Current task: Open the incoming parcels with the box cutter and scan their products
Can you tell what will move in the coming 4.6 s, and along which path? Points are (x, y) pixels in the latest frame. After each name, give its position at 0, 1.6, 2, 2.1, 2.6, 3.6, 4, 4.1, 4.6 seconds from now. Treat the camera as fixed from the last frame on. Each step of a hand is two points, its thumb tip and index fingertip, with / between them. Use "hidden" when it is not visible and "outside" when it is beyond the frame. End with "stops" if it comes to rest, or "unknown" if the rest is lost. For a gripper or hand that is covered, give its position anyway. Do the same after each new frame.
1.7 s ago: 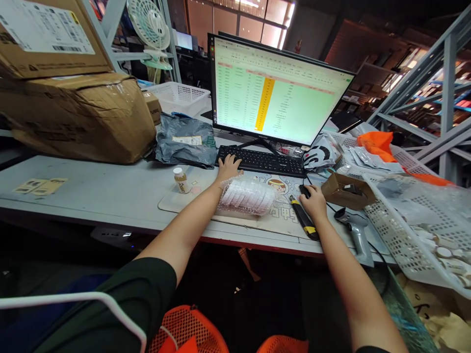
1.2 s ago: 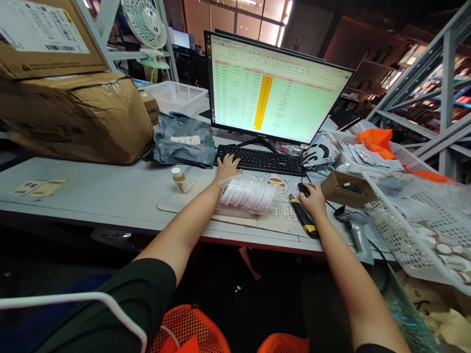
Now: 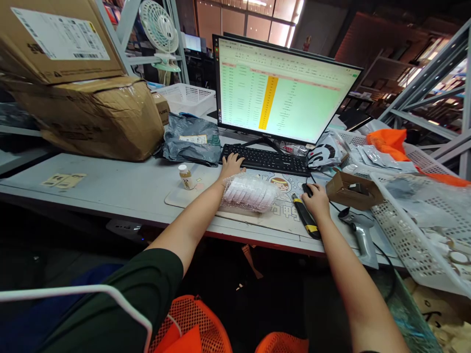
small bottle with white cap: (186, 177) (241, 190) (245, 197) (240, 202) (258, 231) outside hidden hidden hidden
grey barcode scanner: (362, 231) (294, 250) (311, 258) (336, 245) (347, 216) (353, 225) stops
bubble wrap package: (250, 193) (250, 193) (250, 193) (250, 193) (250, 193) (250, 193) (254, 191) (251, 190) (223, 170)
left hand: (244, 169)/(244, 159) (253, 190)/(239, 185) (257, 194)/(242, 188) (247, 190)/(241, 191) (262, 230)/(265, 220) (228, 177)/(231, 168) (230, 179)/(232, 182) (232, 181)/(234, 182) (208, 172)/(210, 175)
right hand: (304, 193)/(306, 184) (277, 268)/(277, 239) (295, 271)/(293, 251) (317, 251)/(317, 246) (345, 217)/(352, 217) outside (269, 196)/(270, 189) (268, 183)/(263, 184) (222, 137)/(229, 150)

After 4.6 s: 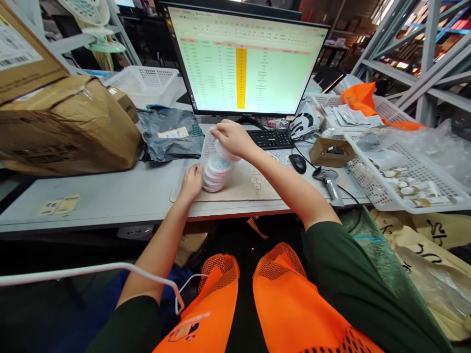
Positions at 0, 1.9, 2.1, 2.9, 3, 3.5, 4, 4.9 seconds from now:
bubble wrap package: (218, 163) (326, 211) (351, 227) hidden hidden hidden hidden hidden
round white tin with blue label: hidden (265, 180) (265, 180) (265, 180) (262, 178) (263, 172) (260, 178) (255, 180)
round white tin with blue label: hidden (279, 173) (279, 173) (279, 173) (279, 173) (272, 175) (278, 182) (277, 183)
right hand: (207, 131)/(216, 141) (295, 214)/(309, 191) (347, 220)/(344, 218) (306, 203)/(303, 194) (293, 199)/(290, 191) (265, 180)/(271, 168) (278, 194)/(274, 184) (276, 190)/(275, 183)

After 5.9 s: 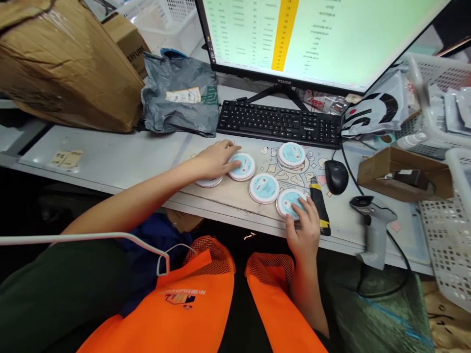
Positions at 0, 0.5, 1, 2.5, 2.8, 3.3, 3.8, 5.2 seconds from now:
round white tin with blue label: (208, 178) (200, 155) (228, 151) (221, 158) (221, 154) (215, 146) (215, 146) (231, 156)
left hand: (239, 164)/(239, 149) (195, 144)/(216, 143) (234, 161)/(233, 146) (231, 158)/(229, 145) (229, 154)/(224, 141) (225, 144)/(218, 133) (224, 145)/(218, 132) (232, 155)/(232, 142)
right hand: (289, 215)/(291, 206) (289, 214)/(289, 207) (289, 213)/(289, 206) (290, 212)/(289, 206) (290, 213)/(290, 205) (290, 213)/(290, 206) (290, 213)/(290, 205) (304, 221)/(311, 208)

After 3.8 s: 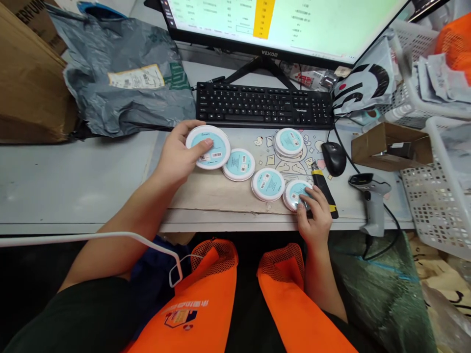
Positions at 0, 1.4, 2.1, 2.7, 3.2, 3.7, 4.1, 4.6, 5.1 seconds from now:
grey barcode scanner: (372, 199) (372, 199) (372, 199) (372, 199) (370, 189) (291, 216) (352, 187) (377, 192) (377, 192)
round white tin with blue label: (208, 147) (224, 155) (232, 161) (229, 158) (231, 158) (237, 167) (232, 156) (236, 160) (238, 162)
left hand: (217, 142)/(203, 126) (226, 152)/(221, 136) (235, 164)/(228, 143) (239, 173)/(229, 137) (233, 169)/(230, 134) (237, 175)/(231, 140) (234, 162)/(226, 134) (237, 164)/(232, 142) (236, 164)/(233, 143)
right hand: (300, 205)/(299, 197) (317, 210)/(324, 197) (307, 206)/(308, 194) (309, 206)/(307, 197) (361, 204)/(377, 200) (286, 238)/(282, 215) (348, 199)/(349, 195) (316, 138)/(314, 131) (297, 122)/(299, 119)

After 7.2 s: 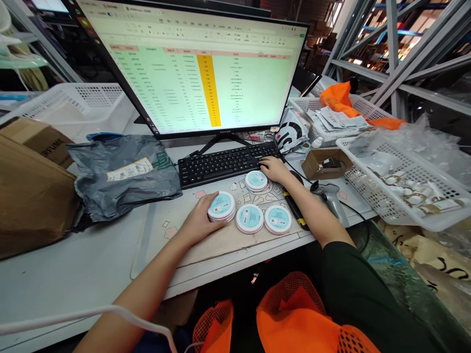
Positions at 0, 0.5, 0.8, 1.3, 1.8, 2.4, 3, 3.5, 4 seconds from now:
round white tin with blue label: (221, 205) (221, 206) (220, 207) (222, 213) (224, 206) (250, 211) outside hidden hidden
round white tin with blue label: (224, 214) (224, 214) (223, 214) (225, 223) (234, 224) (257, 230) outside hidden hidden
round white tin with blue label: (249, 218) (249, 218) (249, 218) (249, 218) (249, 218) (255, 223) outside hidden hidden
round white tin with blue label: (277, 219) (277, 219) (277, 219) (277, 219) (270, 217) (259, 238) outside hidden hidden
left hand: (226, 220)/(218, 193) (226, 221)/(218, 193) (226, 223)/(217, 193) (227, 222)/(221, 199) (230, 214)/(229, 200) (256, 219)/(251, 203) outside unknown
right hand: (261, 166)/(257, 164) (258, 167)/(257, 164) (258, 168)/(257, 165) (267, 180)/(264, 168) (263, 231)/(264, 200) (261, 221)/(263, 199) outside (206, 347)/(196, 313) (267, 293)/(265, 286)

